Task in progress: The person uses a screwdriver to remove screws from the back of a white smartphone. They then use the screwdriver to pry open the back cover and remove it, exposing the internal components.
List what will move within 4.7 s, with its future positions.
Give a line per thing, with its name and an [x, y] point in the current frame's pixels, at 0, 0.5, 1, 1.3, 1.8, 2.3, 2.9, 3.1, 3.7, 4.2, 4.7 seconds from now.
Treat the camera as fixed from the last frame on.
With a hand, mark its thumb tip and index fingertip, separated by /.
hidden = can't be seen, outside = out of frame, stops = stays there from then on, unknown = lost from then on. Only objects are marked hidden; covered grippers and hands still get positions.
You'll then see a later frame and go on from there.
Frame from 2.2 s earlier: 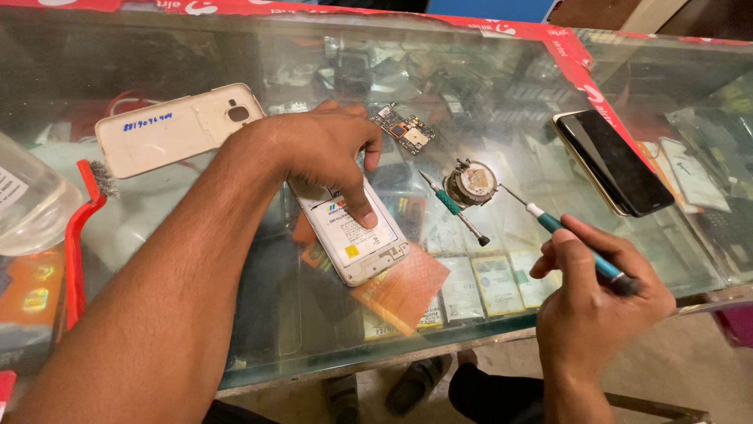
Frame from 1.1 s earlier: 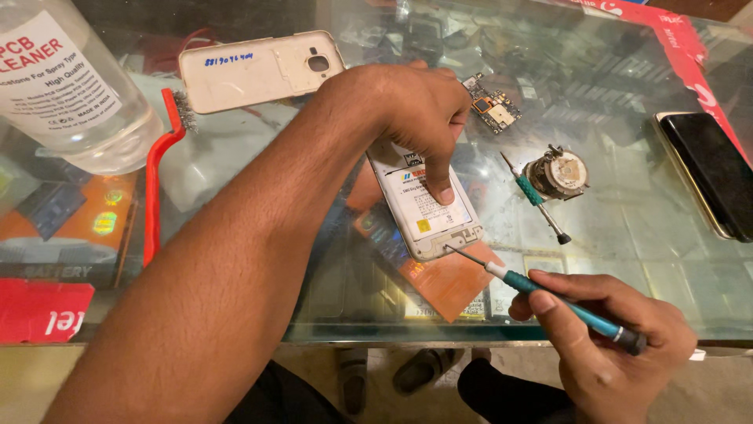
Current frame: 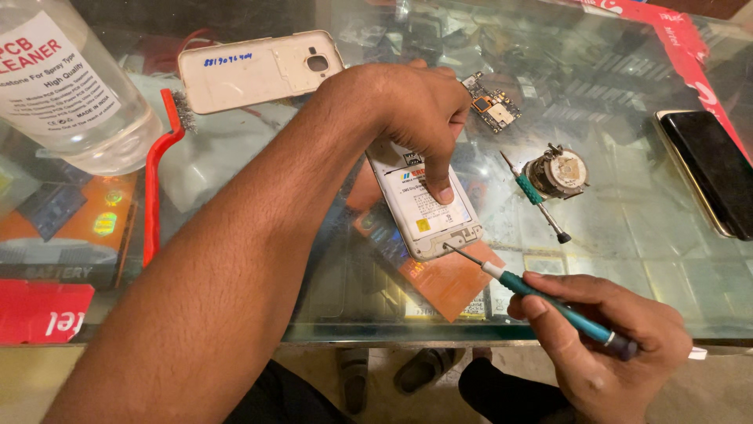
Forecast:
teal screwdriver with white collar and black cap: [544, 299] [517, 325] [648, 327] [609, 303] [603, 312] [614, 316] [609, 316] [613, 315] [644, 310] stops
left hand: [436, 204]/[439, 144] [416, 213]/[431, 190] [480, 253]/[517, 176] [476, 234]/[500, 173] [459, 243]/[476, 188] [483, 233]/[479, 192] [481, 238]/[480, 187] [478, 236]/[476, 186] [483, 241]/[486, 181] [482, 241]/[499, 170] [484, 235]/[501, 175]
right hand: [533, 293]/[542, 272] [501, 319]/[510, 299] [635, 321]/[651, 298] [596, 315]/[609, 281] [588, 324]/[604, 291] [599, 320]/[610, 287] [599, 322]/[609, 289] [600, 320]/[613, 288] [622, 314]/[642, 290] [621, 315]/[641, 293] [622, 303]/[645, 284]

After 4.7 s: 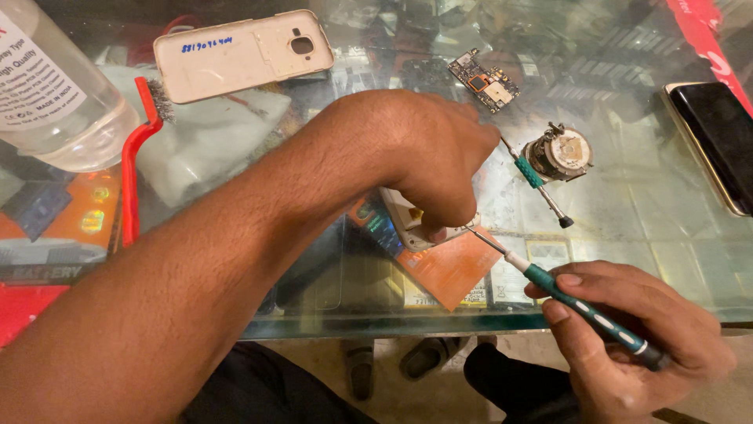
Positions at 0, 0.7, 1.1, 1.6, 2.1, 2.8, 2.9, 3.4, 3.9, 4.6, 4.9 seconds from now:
teal screwdriver with white collar and black cap: [569, 299] [633, 240] [536, 174] [527, 182] [540, 182] [541, 176] [541, 173] [541, 170] [539, 168] stops
left hand: [429, 233]/[451, 174] [415, 235]/[454, 166] stops
right hand: [549, 294]/[568, 276] [616, 242]/[644, 219] [505, 190]/[630, 132] [492, 196]/[616, 144] [502, 196]/[632, 148] [510, 186]/[636, 130] [508, 183]/[632, 126] [512, 180]/[624, 121] [515, 172]/[623, 114] [509, 176]/[618, 115] [507, 174]/[615, 117]

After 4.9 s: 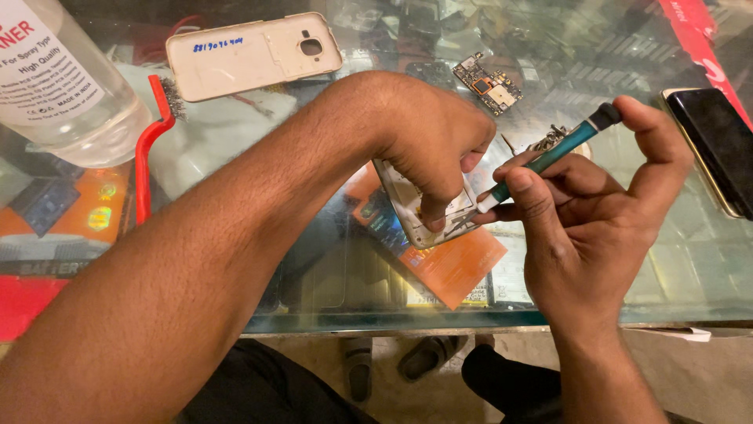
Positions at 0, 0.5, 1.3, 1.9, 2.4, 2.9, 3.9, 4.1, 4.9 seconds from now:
teal screwdriver with white collar and black cap: [540, 164] [539, 162] [543, 161] [540, 162] [538, 162] [541, 163] [549, 183] [525, 182] [536, 180]
left hand: [421, 229]/[451, 167] [426, 231]/[451, 168] [425, 225]/[446, 168] [424, 222]/[451, 168] [422, 223]/[446, 172] [424, 228]/[449, 165] [421, 222]/[422, 189] [421, 225]/[429, 192] [423, 219]/[458, 159]
right hand: [515, 167]/[618, 112] [514, 164]/[615, 106] [522, 160]/[619, 107] [518, 163]/[617, 109] [515, 164]/[614, 108] [512, 170]/[617, 121] [507, 199]/[634, 160] [483, 210]/[614, 146] [479, 219]/[607, 135]

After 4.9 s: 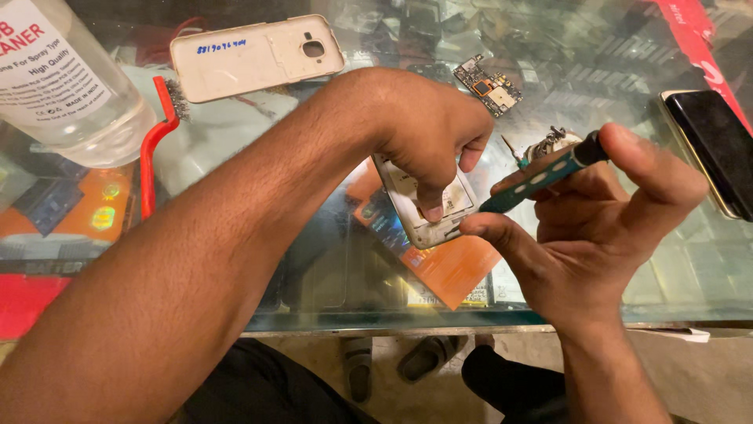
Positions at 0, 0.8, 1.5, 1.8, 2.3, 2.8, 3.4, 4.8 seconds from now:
teal screwdriver with white collar and black cap: [534, 183] [520, 166] [523, 184] [516, 185] [530, 177] [509, 184] [512, 186] outside
left hand: [424, 220]/[458, 161] [423, 222]/[452, 169] [421, 222]/[457, 161] [424, 223]/[459, 160] [426, 221]/[458, 165] [427, 221]/[460, 155] [424, 216]/[459, 160] [442, 218]/[482, 154]
right hand: [479, 220]/[603, 140] [493, 195]/[585, 103] [478, 222]/[593, 136] [470, 226]/[576, 136] [489, 223]/[581, 131] [467, 221]/[565, 133] [476, 225]/[572, 145] [746, 211]/outside

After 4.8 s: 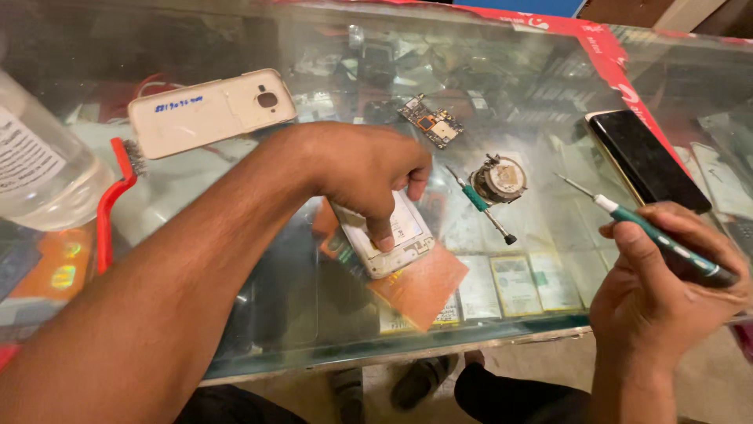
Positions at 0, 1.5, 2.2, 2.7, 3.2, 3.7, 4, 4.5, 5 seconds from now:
teal screwdriver with white collar and black cap: [647, 230] [593, 218] [595, 218] [594, 218] [595, 219] [604, 222] [608, 222] [600, 215] [590, 210]
right hand: [629, 222]/[650, 223] [584, 221]/[587, 200] [587, 219]/[588, 199] [590, 218]/[585, 199] [593, 217]/[586, 201] [603, 215]/[590, 203] [606, 215]/[592, 203] [597, 212]/[590, 196] [585, 211]/[581, 192]

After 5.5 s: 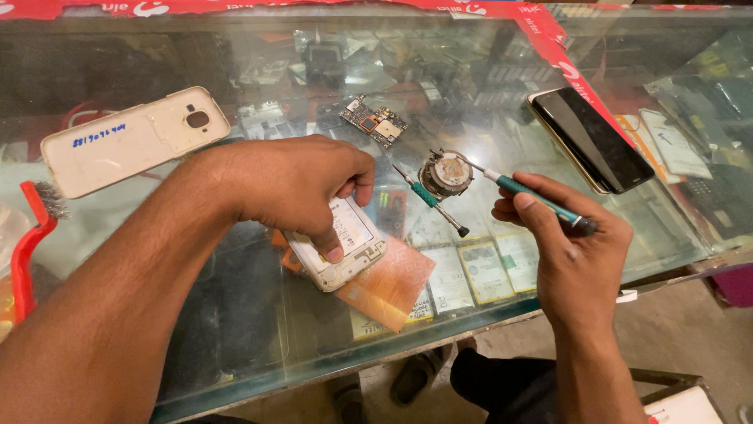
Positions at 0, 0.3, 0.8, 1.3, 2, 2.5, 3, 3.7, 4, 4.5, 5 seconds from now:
teal screwdriver with white collar and black cap: [529, 196] [536, 198] [467, 275] [455, 277] [455, 277] [456, 276] [461, 285] [493, 204] [429, 190] [411, 198] [417, 197]
left hand: [334, 265]/[359, 198] [332, 262]/[352, 200] [321, 260]/[350, 200] [325, 263]/[349, 198] [328, 263]/[352, 198] [347, 261]/[348, 202] [337, 254]/[336, 219] [348, 261]/[350, 206] stops
right hand: [523, 196]/[521, 176] [530, 199]/[526, 181] [469, 283]/[459, 257] [455, 281]/[446, 260] [453, 279]/[446, 259] [455, 281]/[447, 259] [456, 289]/[452, 272] [468, 218]/[571, 159] [412, 213]/[493, 142] [400, 221]/[465, 152] [401, 218]/[471, 152]

